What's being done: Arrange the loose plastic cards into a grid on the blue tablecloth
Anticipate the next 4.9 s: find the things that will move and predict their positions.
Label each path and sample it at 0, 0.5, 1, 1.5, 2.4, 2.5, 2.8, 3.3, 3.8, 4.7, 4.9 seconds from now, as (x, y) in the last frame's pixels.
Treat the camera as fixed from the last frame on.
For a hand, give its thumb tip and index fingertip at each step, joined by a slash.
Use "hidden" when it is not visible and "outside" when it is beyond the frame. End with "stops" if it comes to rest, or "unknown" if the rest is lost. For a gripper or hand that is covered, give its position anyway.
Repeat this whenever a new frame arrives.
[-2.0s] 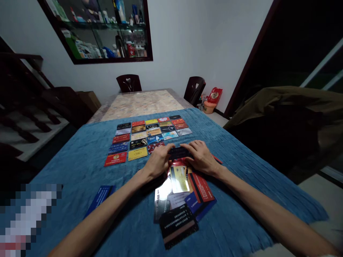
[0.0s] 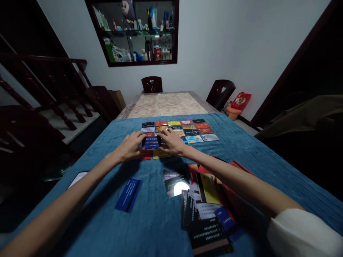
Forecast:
blue card with white lettering: (152, 143) (142, 142) (143, 144) (143, 144) (147, 144) stops
yellow card with magnetic stripe: (209, 188) (209, 188) (209, 188) (209, 188) (209, 188) (209, 188) (209, 188) (209, 188) (210, 189) (203, 184) (202, 184)
left hand: (142, 148)/(148, 139) (134, 147)/(140, 141) (136, 149)/(142, 144) (136, 149)/(143, 144) (139, 147)/(141, 143) (140, 146)/(142, 143) (155, 150)/(156, 149) (199, 183)/(199, 180) (206, 197)/(205, 194) (189, 184)/(208, 180) (189, 184)/(204, 178)
right hand: (160, 148)/(157, 137) (150, 147)/(149, 139) (151, 148)/(151, 142) (152, 149)/(151, 143) (157, 144)/(155, 140) (161, 143)/(159, 140) (175, 146)/(174, 146) (198, 163)/(196, 164) (209, 174)/(200, 178) (201, 169)/(195, 165) (201, 172)/(197, 167)

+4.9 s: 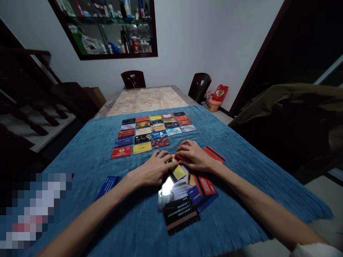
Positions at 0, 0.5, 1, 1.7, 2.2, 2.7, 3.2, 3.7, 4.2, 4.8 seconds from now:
yellow card with magnetic stripe: (178, 172) (176, 170) (174, 160) (171, 156) (170, 156) (171, 155) (169, 154) (172, 153) (172, 150) (177, 136)
left hand: (166, 174)/(180, 167) (166, 173)/(173, 169) (163, 162)/(168, 163) (159, 159)/(170, 152) (161, 156)/(166, 153) (160, 158)/(168, 153) (159, 157)/(167, 151) (164, 159)/(169, 148) (164, 159)/(169, 146) (172, 142)/(171, 138)
right hand: (178, 161)/(175, 158) (177, 179)/(176, 165) (178, 163)/(175, 162) (180, 158)/(173, 152) (179, 158)/(173, 152) (178, 158)/(173, 151) (178, 158)/(173, 147) (179, 157)/(173, 146) (180, 155)/(175, 143) (182, 140)/(179, 134)

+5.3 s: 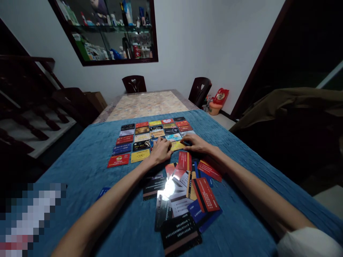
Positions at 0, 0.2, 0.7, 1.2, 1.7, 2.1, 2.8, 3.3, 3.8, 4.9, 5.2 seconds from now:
red card with white lettering: (184, 161) (184, 161) (184, 161) (184, 161) (187, 161) (187, 161) (184, 160) (185, 163) (183, 157) (180, 154) (181, 154)
left hand: (172, 151)/(171, 149) (173, 151)/(171, 149) (173, 150)/(173, 152) (174, 150)/(174, 151) (187, 163)/(185, 164) (187, 167)/(185, 169) (185, 167)/(180, 169) (181, 165)/(178, 170) (177, 158)/(178, 163) (169, 156)/(176, 157) (169, 155)/(177, 154)
right hand: (182, 149)/(180, 144) (182, 149)/(179, 144) (182, 147)/(180, 144) (182, 147)/(180, 144) (189, 152)/(180, 151) (192, 158)/(180, 157) (190, 163)/(186, 162) (189, 167)/(184, 161) (189, 158)/(185, 158) (190, 155)/(183, 148) (189, 158)/(183, 148)

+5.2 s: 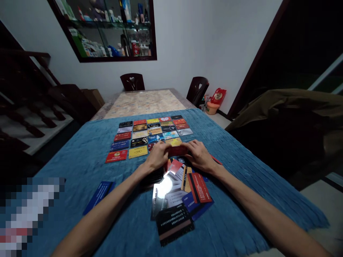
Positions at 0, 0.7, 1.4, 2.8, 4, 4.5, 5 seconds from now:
red card with white lettering: (177, 151) (177, 150) (179, 147) (139, 123) stops
left hand: (166, 151)/(173, 151) (166, 150)/(174, 149) (170, 152)/(175, 143) (134, 128)/(137, 124) (136, 126)/(137, 126) (135, 125)/(138, 124) (136, 132)/(138, 131)
right hand: (185, 154)/(179, 145) (185, 154)/(180, 143) (183, 151)/(180, 141) (147, 126)/(143, 121) (147, 124)/(143, 124) (147, 123)/(143, 122) (148, 125)/(147, 126)

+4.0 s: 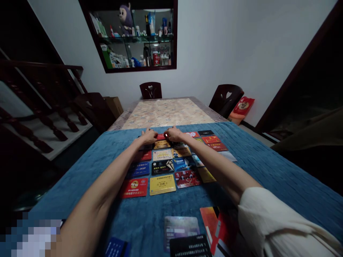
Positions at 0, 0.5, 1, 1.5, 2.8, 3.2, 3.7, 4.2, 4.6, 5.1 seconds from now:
black card with white lettering: (190, 248) (190, 248) (190, 248) (190, 248) (182, 234) (181, 228) (177, 215) (178, 210) stops
left hand: (156, 140)/(157, 139) (155, 139)/(159, 137) (159, 150)/(161, 147) (169, 191)/(176, 183) outside/(184, 236) (175, 247)/(181, 235) (167, 228)/(176, 217) (163, 224)/(175, 207) (165, 222)/(176, 209) (163, 220)/(174, 208)
right hand: (170, 138)/(165, 137) (169, 137)/(165, 135) (174, 142)/(172, 142) (182, 176)/(180, 174) outside/(184, 228) (193, 240)/(182, 224) (192, 219)/(183, 215) (194, 214)/(181, 204) stops

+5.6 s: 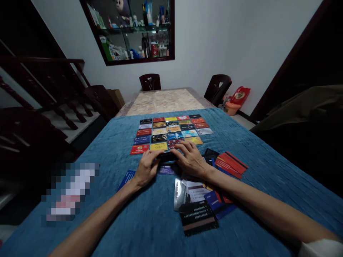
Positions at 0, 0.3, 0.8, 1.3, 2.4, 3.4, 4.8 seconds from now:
black card with white lettering: (168, 157) (168, 156) (168, 156) (168, 155) (153, 131) (146, 120) (147, 121)
left hand: (158, 159)/(164, 152) (159, 160)/(165, 150) (159, 161)/(164, 147) (158, 159)/(163, 147) (144, 136)/(148, 128) (141, 124)/(143, 120) (140, 124)/(143, 122)
right hand: (177, 157)/(169, 151) (177, 157)/(169, 150) (175, 158)/(170, 149) (174, 158)/(170, 148) (158, 135)/(155, 127) (151, 123)/(148, 118) (152, 122)/(150, 121)

